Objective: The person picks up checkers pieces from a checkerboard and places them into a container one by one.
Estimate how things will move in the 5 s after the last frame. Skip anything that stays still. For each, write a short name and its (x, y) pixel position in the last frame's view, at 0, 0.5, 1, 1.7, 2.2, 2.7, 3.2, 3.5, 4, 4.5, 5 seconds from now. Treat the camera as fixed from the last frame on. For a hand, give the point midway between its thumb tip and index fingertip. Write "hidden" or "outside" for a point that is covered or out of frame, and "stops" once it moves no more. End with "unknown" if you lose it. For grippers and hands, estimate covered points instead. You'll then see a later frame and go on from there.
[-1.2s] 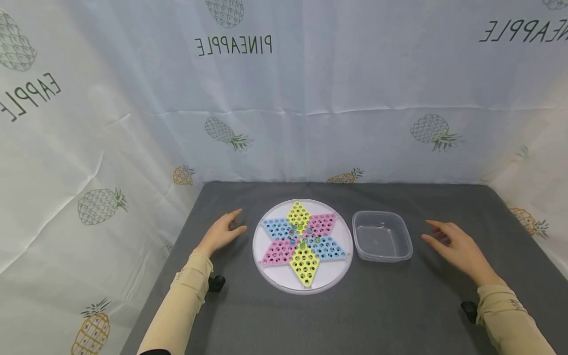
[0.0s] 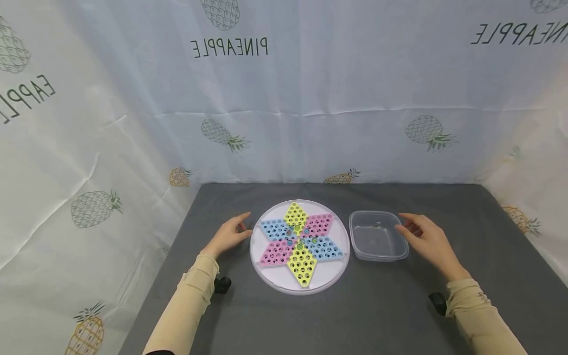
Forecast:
right hand: (402, 224) (390, 224) (380, 223) (365, 226) (358, 225) (349, 223) (341, 224) (337, 225) (330, 226) (320, 233) (314, 239)

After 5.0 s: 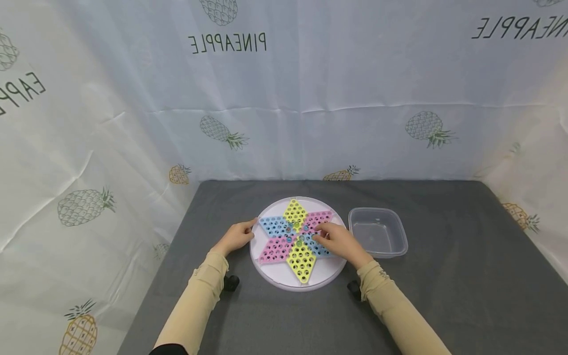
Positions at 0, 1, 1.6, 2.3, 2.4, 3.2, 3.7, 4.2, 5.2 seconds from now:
green glass marble: (314, 237) (314, 235) (314, 235) (318, 231) (318, 230) (331, 222) (352, 219) (359, 224) (353, 226)
right hand: (313, 237) (313, 239) (313, 239) (319, 234) (319, 234) (333, 226) (355, 222) (360, 225) (357, 226)

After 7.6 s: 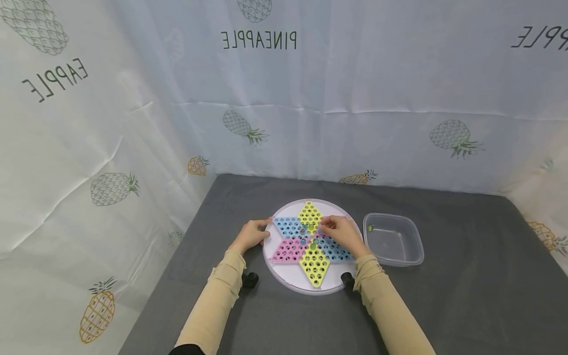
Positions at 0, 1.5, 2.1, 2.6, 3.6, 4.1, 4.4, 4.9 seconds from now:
blue glass marble: (319, 231) (324, 224) (333, 220) (352, 218) (374, 230) (373, 235) stops
right hand: (321, 228) (325, 227) (335, 223) (354, 219) (374, 231) (375, 235) stops

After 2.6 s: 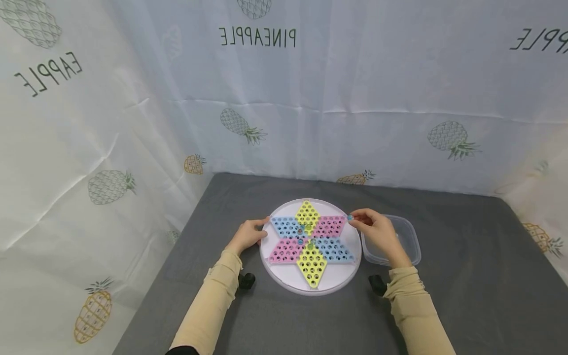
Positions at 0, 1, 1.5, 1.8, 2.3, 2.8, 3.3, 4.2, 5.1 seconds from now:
blue glass marble: (350, 218) (371, 231) (370, 235) (369, 237) (369, 238) stops
right hand: (352, 220) (372, 231) (372, 235) (370, 238) (370, 237) (372, 232) (374, 224) (352, 224) (320, 235)

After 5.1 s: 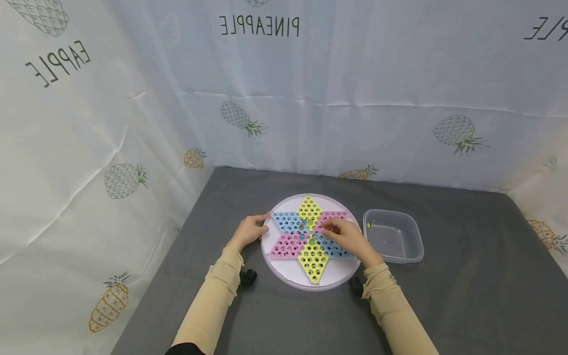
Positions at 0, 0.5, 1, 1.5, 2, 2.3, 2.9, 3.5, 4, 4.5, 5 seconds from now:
light blue glass marble: (313, 235) (313, 235) (313, 235) (314, 236) (314, 235) (317, 234) (323, 231) (330, 226) (340, 224) (357, 223) (372, 226)
right hand: (322, 232) (317, 237) (315, 238) (315, 240) (316, 238) (318, 237) (324, 234) (332, 229) (343, 227) (359, 225) (375, 227)

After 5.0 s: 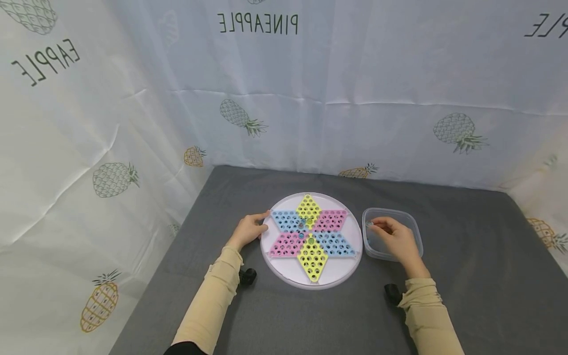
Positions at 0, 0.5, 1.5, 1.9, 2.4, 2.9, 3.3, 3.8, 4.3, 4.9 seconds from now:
right hand: (374, 226) (377, 227) (374, 227) (374, 223) (370, 222) (364, 222) (356, 225) (346, 227) (333, 228) (319, 237)

